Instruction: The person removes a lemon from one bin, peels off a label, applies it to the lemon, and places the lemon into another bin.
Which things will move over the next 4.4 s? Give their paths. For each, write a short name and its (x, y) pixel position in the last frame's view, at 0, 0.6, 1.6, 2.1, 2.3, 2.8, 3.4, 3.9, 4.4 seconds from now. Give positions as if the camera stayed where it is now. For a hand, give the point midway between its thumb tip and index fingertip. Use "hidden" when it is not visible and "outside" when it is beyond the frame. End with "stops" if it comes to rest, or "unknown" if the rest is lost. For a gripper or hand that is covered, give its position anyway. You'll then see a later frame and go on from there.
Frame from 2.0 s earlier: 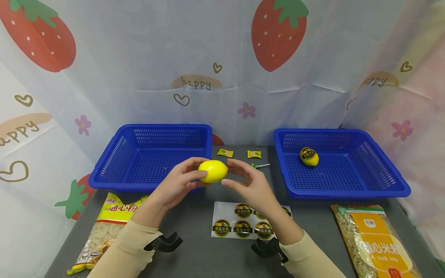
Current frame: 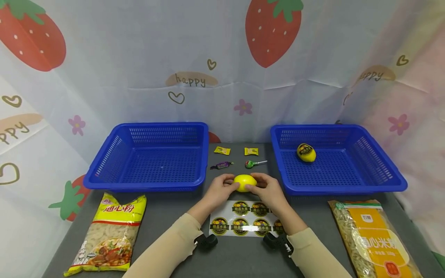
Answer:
left hand: (234, 176) (234, 176) (233, 175) (234, 176) (234, 176) (231, 182) (228, 202) (230, 200) (233, 201)
right hand: (244, 176) (242, 176) (241, 177) (241, 177) (242, 178) (246, 182) (248, 200) (245, 209) (242, 210)

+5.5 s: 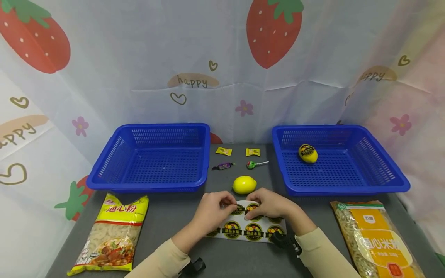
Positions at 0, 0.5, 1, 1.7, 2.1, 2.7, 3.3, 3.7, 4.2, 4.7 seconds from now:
yellow lemon: (244, 185) (244, 185) (244, 185) (243, 186) (244, 184) (245, 194) stops
round black and gold label: (236, 208) (232, 205) (232, 202) (230, 201) (230, 196) (233, 195) (234, 197) (239, 197) stops
left hand: (234, 201) (230, 196) (229, 191) (231, 193) (232, 189) (236, 187) stops
right hand: (242, 210) (242, 208) (245, 203) (237, 182) (240, 177) (242, 185) stops

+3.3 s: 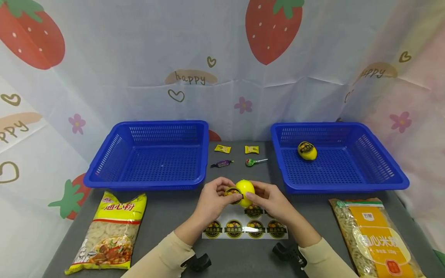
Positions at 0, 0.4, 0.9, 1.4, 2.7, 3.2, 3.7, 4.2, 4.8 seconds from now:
round black and gold label: (233, 195) (237, 195) (239, 195) (240, 195) (247, 194) (246, 191) (247, 193) (245, 194) (248, 197)
right hand: (240, 185) (240, 186) (241, 183) (239, 184) (242, 186) (243, 186) (242, 185) (242, 182) (251, 179)

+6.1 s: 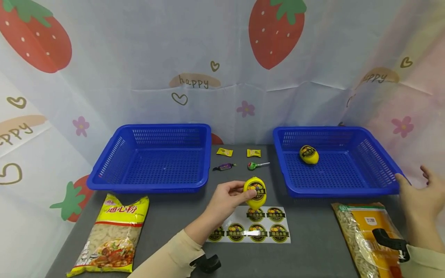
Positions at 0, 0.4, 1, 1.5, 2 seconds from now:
yellow lemon: (254, 192) (262, 190) (295, 176) (303, 170) (326, 181)
round black and gold label: (256, 191) (264, 187) (298, 172) (306, 165) (321, 178)
left hand: (250, 185) (257, 181) (288, 170) (295, 166) (294, 168)

